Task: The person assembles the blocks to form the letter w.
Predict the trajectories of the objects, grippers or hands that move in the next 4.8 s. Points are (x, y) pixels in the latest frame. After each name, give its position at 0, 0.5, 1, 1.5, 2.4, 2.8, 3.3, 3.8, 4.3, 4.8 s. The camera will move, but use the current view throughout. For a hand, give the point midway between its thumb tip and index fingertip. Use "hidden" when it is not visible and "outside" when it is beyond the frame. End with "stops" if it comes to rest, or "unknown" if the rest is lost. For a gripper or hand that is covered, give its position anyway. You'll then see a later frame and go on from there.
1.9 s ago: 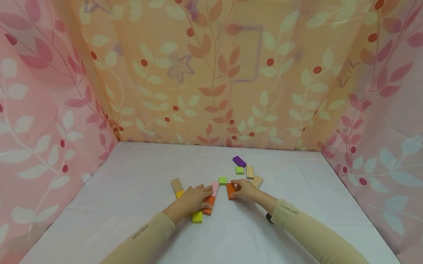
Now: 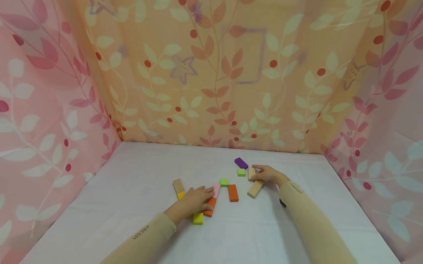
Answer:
striped wooden block: (252, 174) (252, 174) (252, 173) (250, 173) (248, 188) (245, 199) (238, 210) stops
right hand: (252, 172) (252, 174) (252, 172) (251, 169) (247, 185) (243, 195) (237, 205) (238, 215) (236, 213) (241, 207)

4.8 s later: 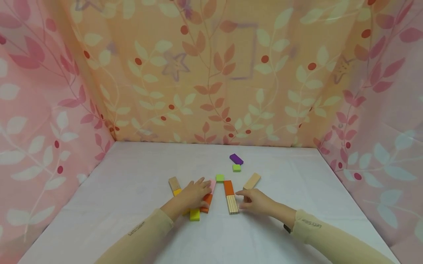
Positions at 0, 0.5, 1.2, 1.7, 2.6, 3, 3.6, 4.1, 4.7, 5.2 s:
green square block: (237, 168) (237, 168) (238, 170) (239, 171) (247, 202) (246, 214) stops
left hand: (210, 200) (229, 192) (232, 195) stops
right hand: (236, 202) (242, 172) (237, 172) (239, 173) (245, 207) (245, 217) (243, 218) (248, 199) (255, 179) (252, 181)

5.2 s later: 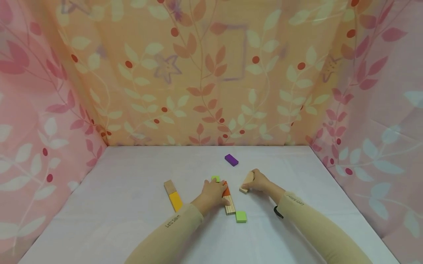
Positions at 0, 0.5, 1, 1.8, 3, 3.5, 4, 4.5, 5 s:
plain wooden block: (247, 183) (249, 187) (251, 197) (251, 200) stops
purple block: (231, 160) (231, 160) (231, 160) (231, 160) (231, 160) (230, 159) (244, 163) (252, 171) (254, 181)
right hand: (247, 180) (249, 183) (250, 193) (250, 199) (235, 163) (232, 163) (247, 163) (254, 167) (252, 178)

